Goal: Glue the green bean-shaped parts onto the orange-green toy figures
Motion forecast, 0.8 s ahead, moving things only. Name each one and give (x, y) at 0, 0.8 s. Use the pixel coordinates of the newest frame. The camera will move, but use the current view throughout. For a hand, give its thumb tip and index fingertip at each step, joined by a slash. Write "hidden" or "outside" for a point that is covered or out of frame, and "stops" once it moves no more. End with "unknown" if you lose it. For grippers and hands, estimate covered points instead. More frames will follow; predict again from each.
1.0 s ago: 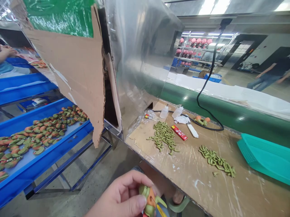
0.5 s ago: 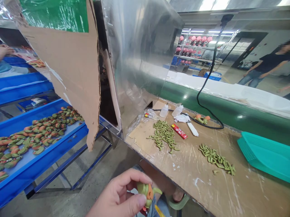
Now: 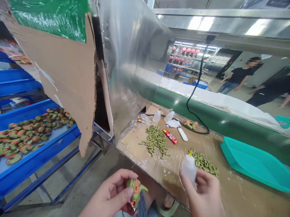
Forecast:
orange-green toy figure: (134, 193) (128, 189)
left hand: (135, 187)/(137, 180) (129, 181)/(132, 176)

